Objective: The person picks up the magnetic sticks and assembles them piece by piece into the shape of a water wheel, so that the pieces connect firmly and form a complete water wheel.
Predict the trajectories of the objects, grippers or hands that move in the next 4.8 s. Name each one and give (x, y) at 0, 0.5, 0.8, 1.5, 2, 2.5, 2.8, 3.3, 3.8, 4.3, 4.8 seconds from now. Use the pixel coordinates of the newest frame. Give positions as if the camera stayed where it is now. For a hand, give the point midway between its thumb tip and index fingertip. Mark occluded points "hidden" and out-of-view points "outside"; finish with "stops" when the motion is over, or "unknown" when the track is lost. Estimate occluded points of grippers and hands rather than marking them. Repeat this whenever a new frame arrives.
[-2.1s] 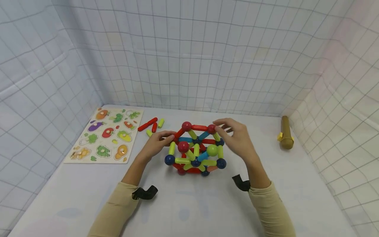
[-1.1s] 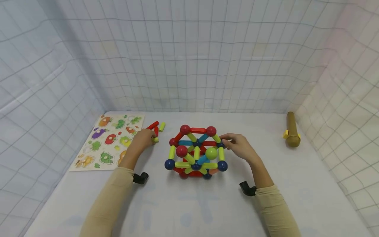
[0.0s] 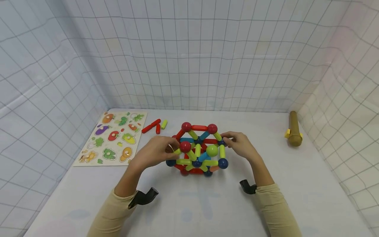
short red magnetic stick: (158, 129) (158, 129) (157, 131) (155, 135) (194, 150) (201, 148) (198, 148) stops
short lime-green magnetic stick: (164, 124) (164, 124) (164, 124) (164, 124) (164, 124) (164, 124) (164, 124) (164, 124) (164, 121) (165, 118) (185, 133)
left hand: (174, 154) (166, 146) (155, 127) (149, 135) (189, 151) (201, 148) (197, 147) (171, 115) (162, 121) (162, 117) (218, 155)

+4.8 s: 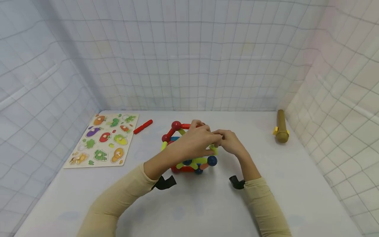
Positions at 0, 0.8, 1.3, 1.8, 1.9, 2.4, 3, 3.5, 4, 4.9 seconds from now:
short lime-green magnetic stick: (176, 130) (208, 153) stops
short red magnetic stick: (139, 130) (139, 130) (139, 130) (139, 130) (141, 129) (151, 128) (162, 126) (174, 136) stops
short red magnetic stick: (147, 124) (147, 124) (147, 124) (147, 124) (147, 124) (147, 124) (147, 124) (147, 124) (156, 118) (168, 110)
left hand: (208, 150) (205, 158) (204, 155) unknown

